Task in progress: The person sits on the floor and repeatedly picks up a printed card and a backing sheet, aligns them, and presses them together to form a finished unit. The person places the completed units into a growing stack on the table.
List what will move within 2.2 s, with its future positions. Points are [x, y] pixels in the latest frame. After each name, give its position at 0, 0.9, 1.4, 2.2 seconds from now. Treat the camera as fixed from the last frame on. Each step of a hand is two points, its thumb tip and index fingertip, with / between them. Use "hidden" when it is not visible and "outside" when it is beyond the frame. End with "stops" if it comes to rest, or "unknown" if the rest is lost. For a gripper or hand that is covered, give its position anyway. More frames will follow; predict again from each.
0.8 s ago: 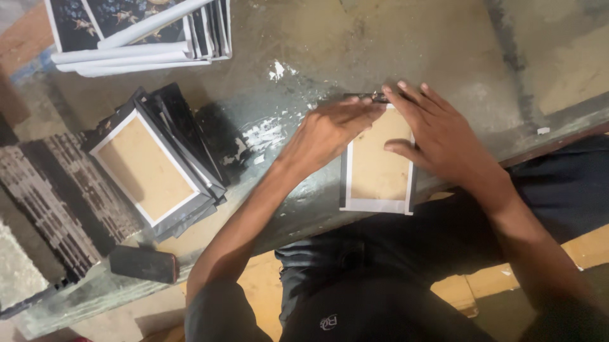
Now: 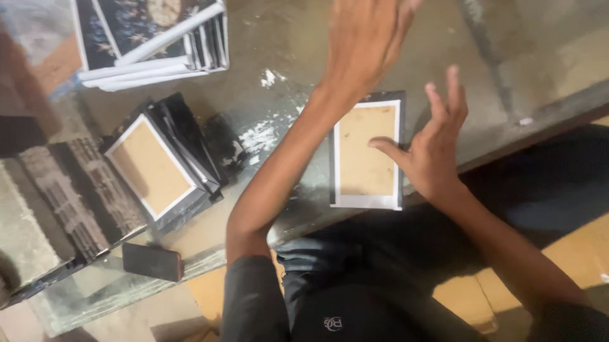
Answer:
tan backing board with black-and-white card wrap: [367, 150] [428, 70] [395, 131] [384, 147]
left hand: [421, 58]/[436, 12] [347, 105]/[349, 82] [362, 91]/[381, 89] [358, 88]/[380, 90]
right hand: [371, 143]/[431, 89] [431, 113]/[487, 70] [464, 86]/[436, 95] [422, 104]/[421, 99]

